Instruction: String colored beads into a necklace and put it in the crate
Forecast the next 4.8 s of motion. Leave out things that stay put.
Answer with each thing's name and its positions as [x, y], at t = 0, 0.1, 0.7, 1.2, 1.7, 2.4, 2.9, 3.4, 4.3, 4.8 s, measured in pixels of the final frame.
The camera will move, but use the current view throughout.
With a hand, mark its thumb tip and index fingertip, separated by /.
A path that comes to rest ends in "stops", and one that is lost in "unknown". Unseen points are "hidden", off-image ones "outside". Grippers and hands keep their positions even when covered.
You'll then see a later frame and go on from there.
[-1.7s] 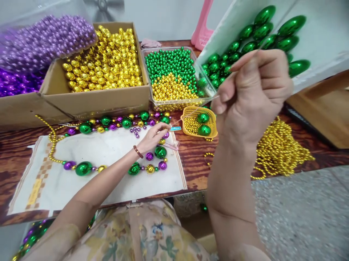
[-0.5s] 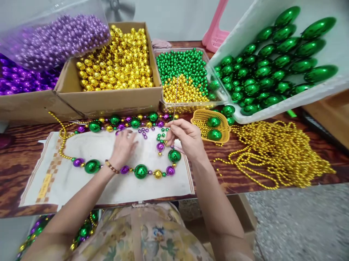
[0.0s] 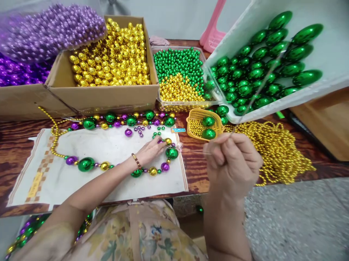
long beading needle: [256, 91] [301, 89] [224, 147] [202, 164] [210, 155] [168, 155] [159, 156] [156, 148] [151, 147] [150, 150]
large green bead: [209, 134] [209, 134] [209, 134] [209, 134] [211, 135] [153, 121] [145, 120] [149, 129] [143, 129] [141, 130]
left hand: [163, 147]/[166, 147] [166, 147]/[168, 147] [157, 151]/[165, 148] [212, 133]/[205, 131] [224, 135]/[210, 129] [151, 117]/[154, 114] [141, 117]/[144, 116] [150, 132]/[150, 119] [142, 130]/[141, 120] [141, 130]/[140, 122]
right hand: [225, 138]/[220, 140] [240, 145]/[236, 148] [240, 168]/[236, 161] [202, 173]/[195, 172] [203, 172]/[195, 172] [173, 161]/[168, 158] [164, 161]/[159, 159] [160, 157]/[155, 156] [156, 155]/[150, 155] [153, 157]/[148, 158]

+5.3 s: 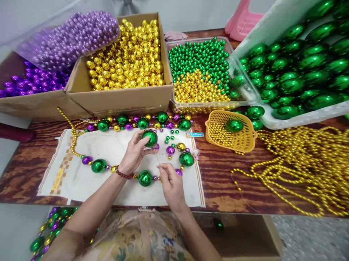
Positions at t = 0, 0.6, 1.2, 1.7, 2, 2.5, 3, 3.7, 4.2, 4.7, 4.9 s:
left hand: [150, 136]/[147, 132] [150, 137]/[148, 131] [146, 136]/[148, 134] [144, 132]/[146, 131] [150, 136]/[150, 133] [148, 137]/[148, 134] [148, 133]/[145, 133] [147, 137]/[149, 136] [147, 135]/[149, 132] [151, 139]/[152, 133] [152, 140]/[153, 133]
right hand: [161, 168]/[157, 170] [158, 174]/[153, 173] [156, 171]/[152, 171] [160, 182]/[155, 181] [159, 176]/[154, 176] [157, 172]/[152, 173] [160, 181]/[155, 181] [158, 172]/[154, 172] [162, 177]/[156, 177] stops

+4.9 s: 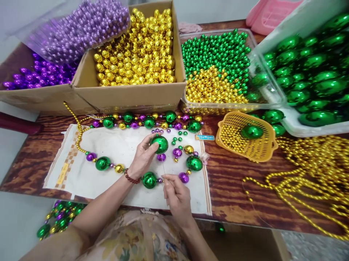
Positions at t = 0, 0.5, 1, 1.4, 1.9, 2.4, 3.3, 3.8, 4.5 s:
long beading needle: [164, 167] [165, 168] [170, 166] [182, 170] [182, 174] [178, 175] [199, 157] [239, 138] hidden
large green bead: [160, 144] [162, 147] [168, 154] [182, 161] [180, 166] [175, 168] [191, 170] [183, 163] [181, 156]
small light purple bead: hidden hidden hidden [158, 138] [159, 135] [157, 137] [197, 156] hidden hidden
left hand: [159, 142]/[160, 134] [156, 142]/[162, 138] [166, 150]/[168, 141] [159, 141]/[163, 140] [158, 135]/[160, 133] [156, 134]/[158, 135] [199, 160]/[200, 167] [202, 152]/[199, 159] [192, 154]/[192, 152]
right hand: [165, 179]/[160, 178] [168, 180]/[164, 181] [170, 172]/[166, 168] [182, 171]/[182, 174] [183, 176]/[182, 181] [180, 178]/[180, 185] [203, 160]/[199, 156] [217, 141]/[211, 143] unknown

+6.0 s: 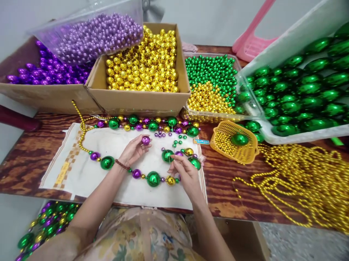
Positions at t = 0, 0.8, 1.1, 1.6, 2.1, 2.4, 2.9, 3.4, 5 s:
long beading needle: [173, 145] [171, 159] [168, 145] [170, 153] [167, 150] [162, 151] [161, 153] [164, 151] [167, 151]
medium gold bead: hidden hidden hidden hidden [153, 130] [150, 128] [151, 128] [160, 135] [172, 163]
left hand: [144, 134]/[149, 135] [148, 133]/[149, 128] [150, 80]/[149, 83] [163, 81]/[162, 76] [151, 127]/[153, 126] [148, 124]/[150, 125] [149, 124]/[151, 123] [159, 133]/[162, 129] unknown
right hand: [175, 161]/[171, 158] [175, 162]/[171, 163] [173, 160]/[168, 161] [174, 163]/[169, 163] [172, 162]/[167, 161] [169, 164]/[164, 163] [168, 165]/[164, 163] [167, 161]/[163, 160] [176, 168]/[170, 174]

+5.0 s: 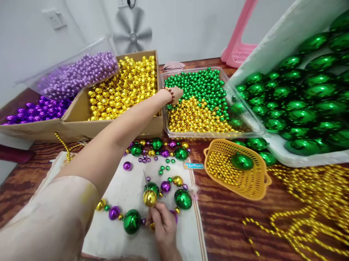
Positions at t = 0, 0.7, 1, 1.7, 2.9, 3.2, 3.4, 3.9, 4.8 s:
long beading needle: [146, 181] [137, 177] [130, 180] [135, 173] [129, 177] [128, 177] [128, 177] [128, 175] [131, 181]
medium purple bead: [127, 166] hidden hidden [126, 165] [120, 154] [121, 154] [121, 155] [122, 157] [128, 166]
medium gold bead: [150, 197] [141, 188] [136, 191] [140, 188] [135, 192] [134, 191] [134, 191] [134, 190] [133, 189]
small green bead: hidden [118, 159] [114, 160] [136, 177] [131, 181] [130, 180] stops
right hand: [153, 206]/[148, 213] [144, 201]/[141, 201] [139, 203]/[136, 203] [142, 198]/[141, 201] [139, 203]/[136, 204] [138, 202]/[135, 203] [138, 202]/[136, 203] [137, 201]/[135, 202] [133, 199]/[136, 198]

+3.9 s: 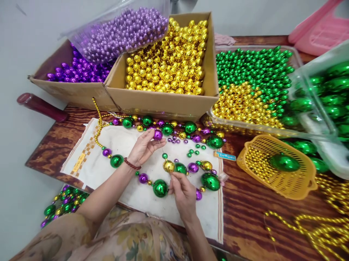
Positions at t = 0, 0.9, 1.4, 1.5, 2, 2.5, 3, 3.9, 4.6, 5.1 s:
long beading needle: [163, 152] [167, 158] [178, 163] [179, 165] [186, 158] [162, 143] [152, 147] [153, 146] [163, 138] [172, 125]
medium purple bead: [158, 135] [164, 144] [177, 163] [178, 164] [184, 157] [160, 137] [151, 142] [151, 139] [159, 146] [157, 149]
medium gold bead: [169, 166] [169, 165] [183, 176] [183, 177] [186, 173] [166, 154] [159, 158] [155, 154] [154, 157] [157, 156]
small green bead: [165, 156] [166, 155] hidden hidden hidden [163, 145] [154, 150] [153, 146] [156, 152] hidden
small gold bead: hidden hidden hidden hidden hidden [150, 126] [138, 127] [148, 130] [162, 139] hidden
left hand: [156, 129]/[157, 132] [163, 141]/[166, 137] [224, 123]/[225, 125] [235, 116]/[233, 121] [233, 107]/[241, 111] [151, 124]/[153, 121] [137, 125]/[141, 123] [147, 126]/[151, 127] [162, 136]/[165, 140] [163, 138]/[165, 141]
right hand: [173, 176]/[169, 176] [172, 173]/[170, 173] [188, 179]/[182, 181] [187, 179]/[182, 181] [190, 178]/[185, 181] [169, 161]/[167, 164] [162, 163]/[161, 167] [154, 158]/[156, 162] [162, 132]/[163, 137] [164, 127]/[167, 129]

